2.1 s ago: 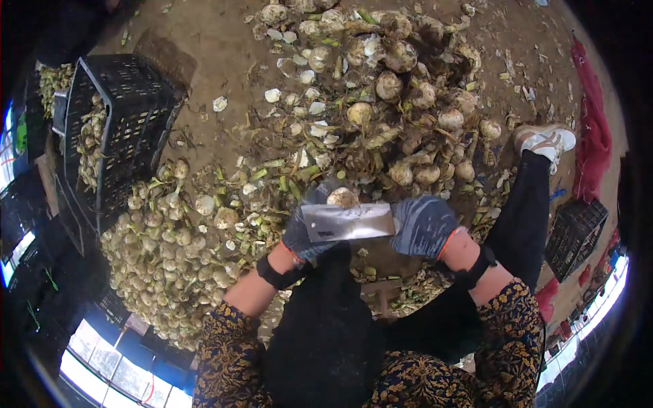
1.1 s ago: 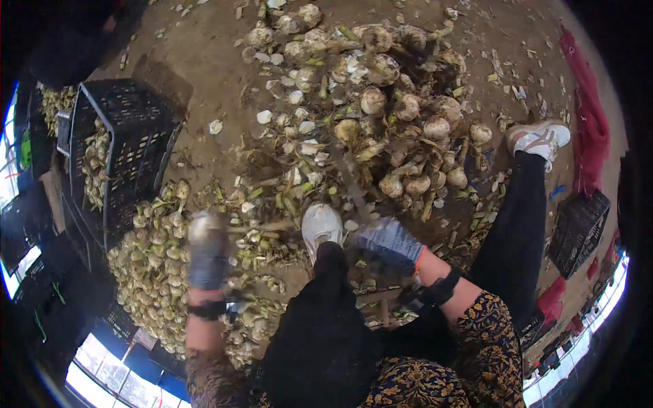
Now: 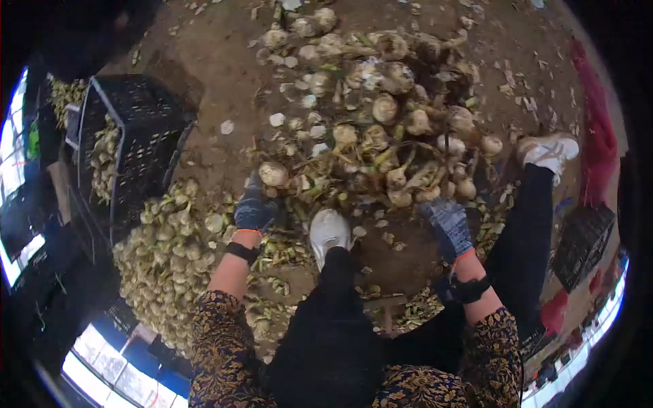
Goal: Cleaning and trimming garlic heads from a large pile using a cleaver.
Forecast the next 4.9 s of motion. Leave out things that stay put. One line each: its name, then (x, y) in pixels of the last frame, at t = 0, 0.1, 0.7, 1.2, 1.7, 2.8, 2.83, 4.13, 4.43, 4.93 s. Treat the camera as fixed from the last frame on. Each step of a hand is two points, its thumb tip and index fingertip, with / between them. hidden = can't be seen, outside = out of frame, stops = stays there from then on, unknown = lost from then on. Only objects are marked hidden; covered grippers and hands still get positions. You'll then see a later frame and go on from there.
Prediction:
steel cleaver: (446, 173) (441, 178) (383, 193) (336, 233) (350, 239) (351, 221) (350, 221) (387, 191) (343, 219) (347, 233)
garlic head: (272, 173) (272, 173) (269, 162) (334, 206) (344, 213) (293, 187) (293, 188) hidden hidden hidden
garlic head: (345, 135) (345, 135) (345, 135) (345, 135) (345, 135) (345, 135) (345, 135) (333, 154) (343, 193) (346, 209)
left hand: (274, 198)/(256, 168) (267, 202)/(247, 174) (286, 170)/(260, 153) (333, 230)/(328, 189) (334, 247)/(338, 225) (293, 198)/(302, 178) (293, 198)/(304, 178) (348, 165)/(331, 136) (346, 214)/(340, 176) (343, 241)/(344, 213)
right hand: (423, 229)/(422, 209) (423, 227)/(419, 213) (389, 227)/(406, 220) (376, 250)/(387, 233) (388, 255)/(396, 242) (350, 270)/(347, 281) (349, 269)/(345, 280) (403, 230)/(415, 222) (380, 242)/(395, 227) (393, 247)/(398, 232)

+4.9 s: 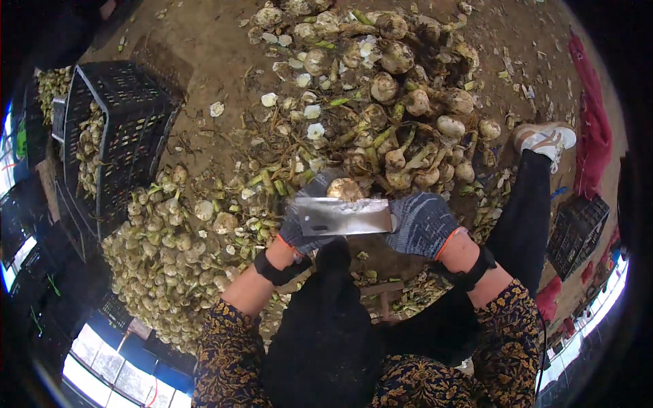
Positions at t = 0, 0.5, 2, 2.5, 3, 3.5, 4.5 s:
steel cleaver: (344, 216) (373, 176) (426, 149) (371, 177) (336, 216) (352, 217) (366, 200)
garlic head: (344, 191) (278, 181) hidden hidden hidden hidden hidden
garlic head: (397, 56) (397, 56) hidden (328, 142) (339, 187) (344, 194) (288, 170)
left hand: (339, 225)/(340, 196) (299, 195)/(294, 178) (388, 62)/(383, 45) (333, 158)/(321, 118) (348, 211)/(341, 168) (348, 233)/(338, 183) (285, 182)/(301, 164)
right hand: (393, 230)/(398, 215) (393, 237)/(380, 222) (411, 210)/(403, 205) (395, 213)/(410, 202) (380, 239)/(393, 221) (397, 235)/(404, 222) (363, 269)/(362, 265)

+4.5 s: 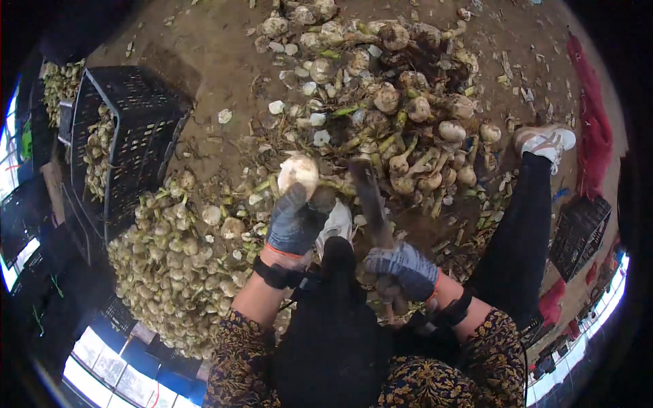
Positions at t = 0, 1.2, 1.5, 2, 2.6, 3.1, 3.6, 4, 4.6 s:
steel cleaver: (371, 204) (434, 165) (431, 168) (352, 210) (361, 219) (392, 185) (350, 197) (409, 168) (442, 163)
garlic head: (386, 98) (386, 98) (384, 110) (360, 181) (357, 196) (308, 175) (305, 172) hidden hidden
left hand: (294, 186)/(309, 170) (382, 115)/(367, 79) (388, 129)/(371, 89) (361, 205)/(358, 165) (357, 221)/(355, 189) (310, 180)/(308, 159) (294, 179)/(311, 168) (143, 242)/(144, 232) (383, 142)/(359, 107)
right hand: (370, 270)/(368, 267) (421, 216)/(416, 207) (421, 216)/(423, 205) (390, 232)/(404, 216) (402, 237)/(410, 220) (396, 243)/(394, 237) (346, 249)/(345, 263) (390, 218)/(391, 220) (427, 218)/(421, 208)

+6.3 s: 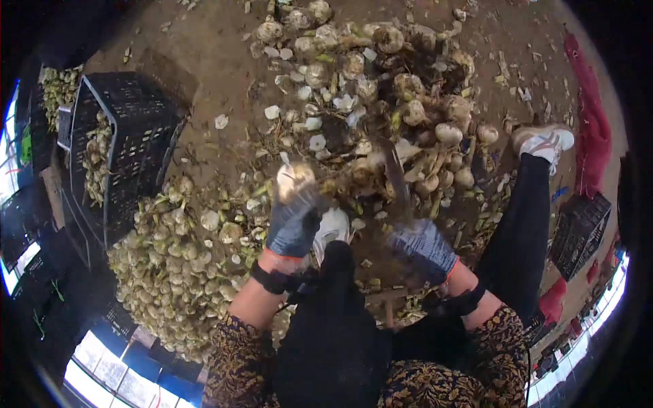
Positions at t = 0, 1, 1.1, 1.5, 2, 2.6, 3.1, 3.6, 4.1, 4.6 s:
steel cleaver: (396, 184) (419, 180) (405, 179) (459, 167) (482, 152) (418, 164) (368, 224) (367, 228) (403, 193) (363, 199)
garlic head: (412, 112) (412, 112) (412, 112) (412, 112) (401, 142) (365, 186) (371, 197) (373, 205) (329, 183) (338, 207)
pale dry garlic husk: hidden hidden (128, 344) (307, 148) (310, 142) stops
left hand: (309, 193)/(310, 177) (159, 265)/(159, 262) (140, 283)/(138, 280) (364, 163)/(359, 131) (403, 153)/(404, 121) (384, 203)/(376, 176) (368, 215)/(366, 186) (371, 228)/(364, 200) (342, 189)/(337, 171) (334, 217)/(337, 202)
right hand: (399, 248)/(397, 244) (410, 231)/(412, 232) (400, 238)/(402, 235) (437, 222)/(436, 225) (458, 184)/(458, 184) (391, 211)/(392, 206) (407, 241)/(416, 230) (404, 248)/(415, 234) (394, 258)/(399, 248) (366, 249)/(359, 258)

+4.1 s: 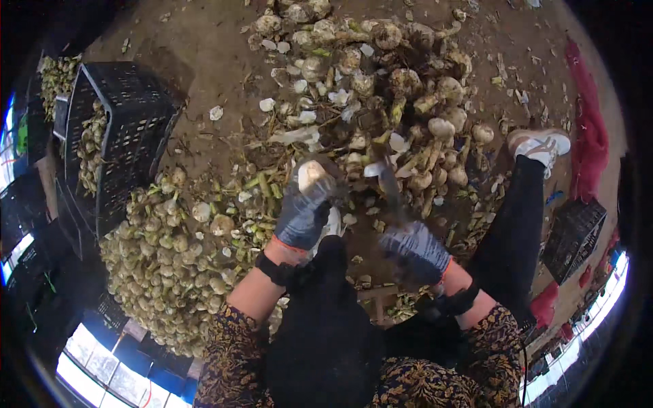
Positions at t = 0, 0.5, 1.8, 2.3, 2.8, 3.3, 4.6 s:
steel cleaver: (389, 189) (347, 195) (361, 198) (348, 226) (346, 236) (353, 233) (365, 177)
garlic head: (312, 177) (322, 202) hidden hidden hidden hidden hidden
garlic head: (404, 82) (404, 82) (343, 169) (342, 195) (347, 208) (346, 209) (226, 199)
left hand: (325, 184)/(321, 166) (316, 212)/(320, 197) (328, 177)/(348, 173) (340, 220)/(341, 176) (334, 248)/(346, 223) (344, 245)/(345, 204) (219, 217)/(232, 192)
right hand: (379, 255)/(384, 245) (350, 245)/(343, 254) (363, 236)/(364, 218) (391, 241)/(401, 225) (389, 252)/(400, 234) (394, 247)/(404, 236) (363, 228)/(365, 224)

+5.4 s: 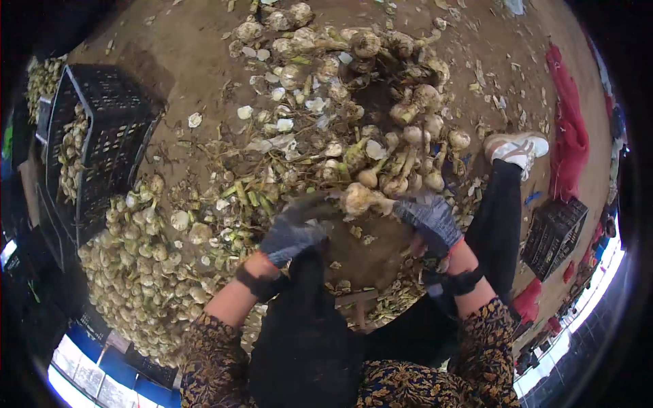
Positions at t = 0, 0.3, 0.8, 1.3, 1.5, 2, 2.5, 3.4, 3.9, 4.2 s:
steel cleaver: (371, 184) (381, 184) (328, 234) (335, 237) (330, 236) (357, 195) (318, 213) (466, 177) (411, 141) (363, 117)
garlic head: (357, 198) (323, 194) (316, 202) (324, 211) (321, 211) (267, 186) (291, 208) (204, 156) stops
left hand: (324, 226)/(319, 195) (340, 217)/(339, 192) (317, 207)/(319, 184) (326, 234)/(326, 197) (325, 235)/(316, 193) (285, 195)/(284, 183) (301, 227)/(299, 202) (348, 196)/(363, 178) (327, 156)/(337, 135) (283, 106)/(272, 72)
right hand: (400, 217)/(398, 203) (360, 250)/(351, 224) (368, 250)/(380, 236) (377, 252)/(385, 239) (373, 257)/(384, 243) (358, 270)/(348, 262) (315, 248)/(312, 263) (437, 189)/(444, 192) (409, 190)/(406, 180) (368, 136)/(366, 123)

